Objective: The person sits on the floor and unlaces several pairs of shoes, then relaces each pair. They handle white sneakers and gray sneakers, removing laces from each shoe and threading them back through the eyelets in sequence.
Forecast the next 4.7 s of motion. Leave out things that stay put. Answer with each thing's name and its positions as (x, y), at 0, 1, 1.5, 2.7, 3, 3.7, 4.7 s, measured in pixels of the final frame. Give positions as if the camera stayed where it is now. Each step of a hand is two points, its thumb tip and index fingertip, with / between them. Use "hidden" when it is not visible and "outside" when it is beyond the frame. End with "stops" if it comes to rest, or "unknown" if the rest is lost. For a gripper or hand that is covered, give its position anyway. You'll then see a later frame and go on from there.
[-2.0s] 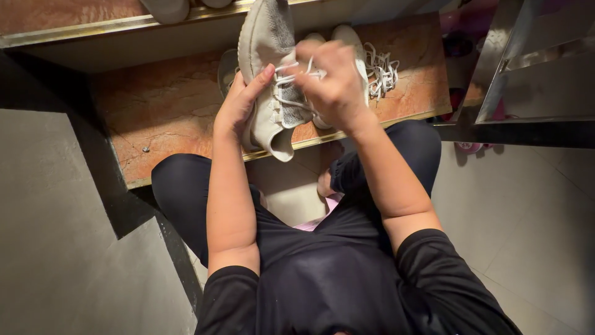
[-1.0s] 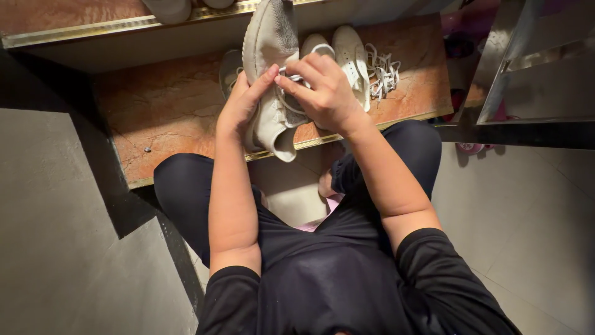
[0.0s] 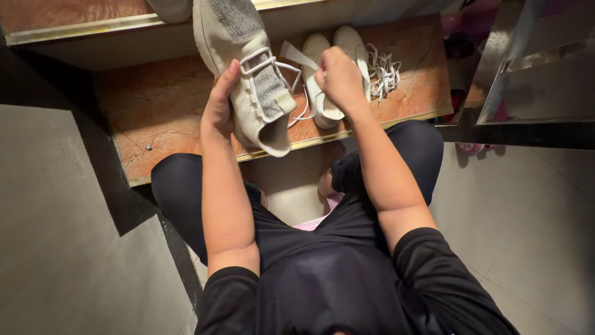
gray knit sneaker: (246, 74) (267, 76) (268, 72) (259, 69) (267, 73) (258, 73) (272, 77)
white shoelace: (279, 67) (290, 82) (296, 92) (283, 92) (297, 102) (291, 81) (295, 92)
left hand: (235, 65)/(258, 59) (269, 73)/(268, 59) (276, 75)/(247, 42) (252, 68)/(257, 52) (261, 69)/(263, 58) (249, 59)/(256, 55) (267, 67)/(268, 55)
right hand: (323, 65)/(328, 62) (295, 86)/(303, 83) (312, 75)/(315, 77) (303, 86)/(306, 90) (321, 95)/(326, 103) (340, 76)/(341, 81) (305, 82)/(306, 87)

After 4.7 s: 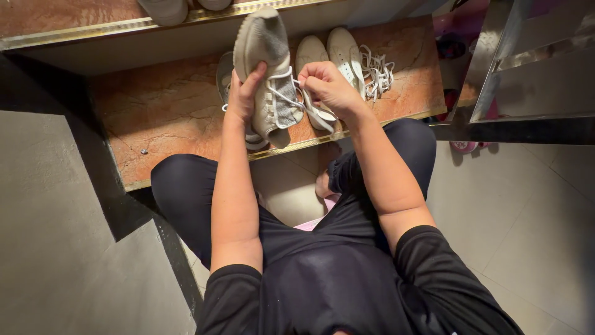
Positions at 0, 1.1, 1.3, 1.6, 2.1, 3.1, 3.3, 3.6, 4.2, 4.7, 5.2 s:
gray knit sneaker: (268, 76) (264, 78) (271, 81) (276, 84) (272, 89) (267, 89) (267, 88) (268, 88) (266, 95) (252, 84) (257, 84)
white shoelace: (292, 91) (277, 88) (282, 87) (304, 70) (282, 90) (288, 76) (280, 79) (284, 80) (299, 64) (287, 82) (288, 86)
left hand: (263, 67)/(264, 55) (258, 70)/(261, 57) (265, 68)/(268, 58) (272, 74)/(269, 61) (266, 72)/(268, 64) (260, 65)/(267, 61) (259, 66)/(268, 65) (260, 66)/(265, 64) (264, 78)/(271, 74) (231, 63)/(263, 65) (237, 64)/(269, 65)
right hand: (301, 82)/(302, 87) (286, 87)/(283, 74) (290, 78)/(287, 72) (350, 29)/(347, 37) (291, 87)/(282, 71) (281, 85)/(274, 76) (300, 58)/(299, 52) (304, 62)/(303, 54) (350, 22)/(353, 27) (302, 63)/(304, 59) (290, 66)/(297, 57)

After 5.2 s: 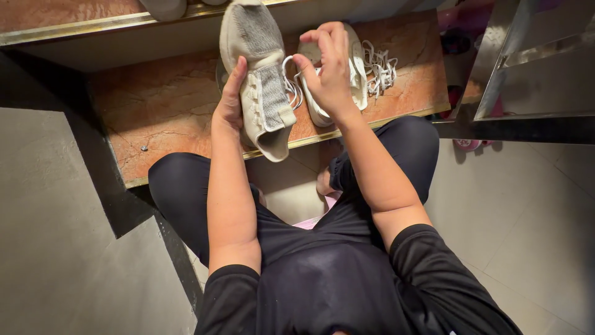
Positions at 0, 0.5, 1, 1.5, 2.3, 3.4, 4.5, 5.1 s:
gray knit sneaker: (260, 79) (259, 77) (215, 64) (250, 71) (253, 71) (251, 68) (255, 76) (272, 85)
gray knit sneaker: (229, 75) (229, 75) (229, 75) (229, 75) (229, 75) (229, 75) (229, 75) (237, 88)
white shoelace: (292, 82) (294, 78) (291, 75) (278, 69) (293, 96) (289, 85) (322, 115) (314, 132)
left hand: (239, 59)/(272, 60) (230, 52)/(277, 53) (171, 51)/(209, 30) (218, 48)/(263, 44) (228, 50)/(266, 48) (230, 57)/(263, 50) (230, 49)/(261, 52) (253, 98)/(234, 75)
right hand: (294, 62)/(301, 52) (292, 70)/(296, 77) (351, 98)/(354, 92) (276, 70)/(284, 73) (281, 68)/(286, 72) (283, 61)/(287, 63) (284, 85)/(287, 71) (288, 87)/(290, 70)

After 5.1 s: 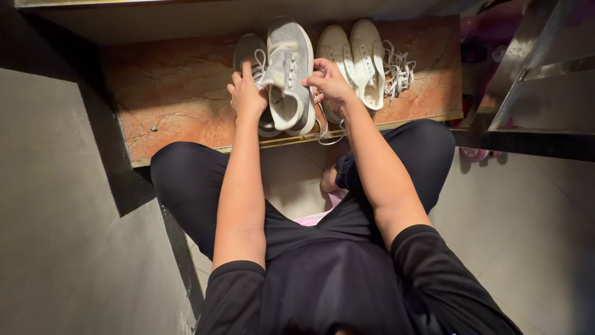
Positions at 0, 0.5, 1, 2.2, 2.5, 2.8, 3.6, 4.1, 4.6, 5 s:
gray knit sneaker: (289, 76) (274, 79) (247, 84) (247, 84) (247, 84) (247, 84) (227, 85) (219, 87) (199, 88) (199, 88)
gray knit sneaker: (251, 76) (228, 87) (207, 78) (209, 82) (208, 78) (207, 80) (179, 73) (184, 56) (239, 44) (255, 44)
white shoelace: (324, 128) (315, 127) (315, 127) (283, 80) (278, 79) (271, 73) (282, 119) stops
white shoelace: (259, 69) (229, 82) (209, 74) (207, 78) (205, 73) (205, 75) (181, 69) (186, 59) (241, 59) (257, 52)
left hand: (265, 88)/(248, 63) (211, 91)/(213, 76) (209, 96)/(193, 67) (273, 88)/(275, 81) (219, 85)/(199, 87) (216, 85)/(212, 89) (170, 72)/(176, 71) (170, 70)/(174, 60) (221, 70)/(225, 57) (218, 64)/(238, 48)
right hand: (303, 80)/(305, 63) (294, 87)/(292, 72) (270, 95)/(272, 66) (289, 84)/(292, 67) (291, 113)/(282, 70) (283, 83)/(272, 67) (253, 105)/(237, 77) (218, 98)/(215, 72) (272, 81)/(267, 59) (267, 85)/(275, 74)

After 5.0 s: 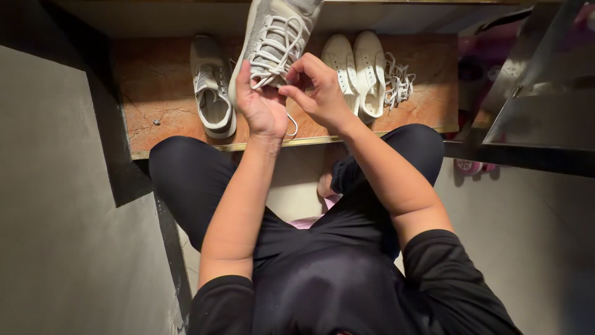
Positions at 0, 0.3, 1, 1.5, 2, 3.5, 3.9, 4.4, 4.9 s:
gray knit sneaker: (274, 48) (285, 50) (291, 54) (264, 48) (277, 56) (274, 51) (286, 55) (288, 52) (283, 52)
white shoelace: (276, 56) (284, 60) (299, 64) (289, 64) (303, 59) (301, 61) (313, 53) (311, 56) (305, 53)
left hand: (238, 65)/(258, 51) (249, 67)/(270, 54) (268, 72)/(283, 61) (245, 66)/(258, 53) (283, 70)/(293, 91) (280, 72)/(293, 76) (301, 85)/(309, 99) (282, 79)/(289, 87) (289, 82)/(299, 87)
right hand: (283, 87)/(292, 77) (295, 85)/(299, 79) (311, 77)/(316, 75) (345, 57)/(355, 52) (315, 77)/(319, 76) (361, 57)/(366, 52) (310, 75)/(306, 66) (346, 46)/(349, 46) (308, 72)/(305, 59)

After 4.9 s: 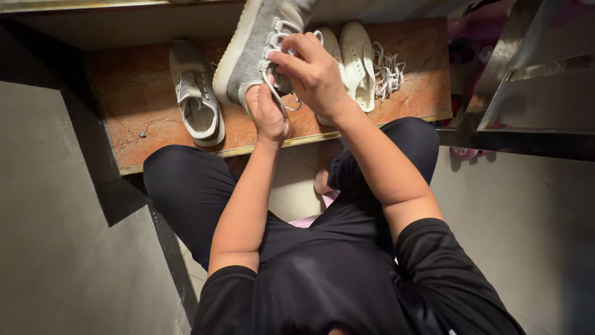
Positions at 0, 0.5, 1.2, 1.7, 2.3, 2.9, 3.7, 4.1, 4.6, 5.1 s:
gray knit sneaker: (258, 52) (265, 49) (265, 63) (265, 54) (258, 58) (257, 53) (255, 53) (263, 50) (274, 50) (266, 50)
white shoelace: (279, 52) (282, 52) (285, 72) (276, 52) (285, 57) (276, 51) (284, 49) (284, 52) (301, 50) (287, 42)
left hand: (267, 82)/(278, 86) (249, 78)/(255, 66) (279, 84)/(283, 104) (256, 74)/(263, 65) (277, 80)/(280, 81) (285, 80)/(273, 68) (288, 82)/(288, 86) (290, 82)/(288, 75) (291, 82)/(287, 73) (286, 78)/(278, 63)
right hand: (283, 71)/(278, 59) (356, 19)/(362, 20) (295, 64)/(297, 60) (286, 75)/(291, 65) (297, 63)/(300, 65) (295, 78)/(297, 66) (330, 46)/(323, 57) (304, 76)/(306, 69) (333, 76)/(329, 75) (302, 66)/(308, 66)

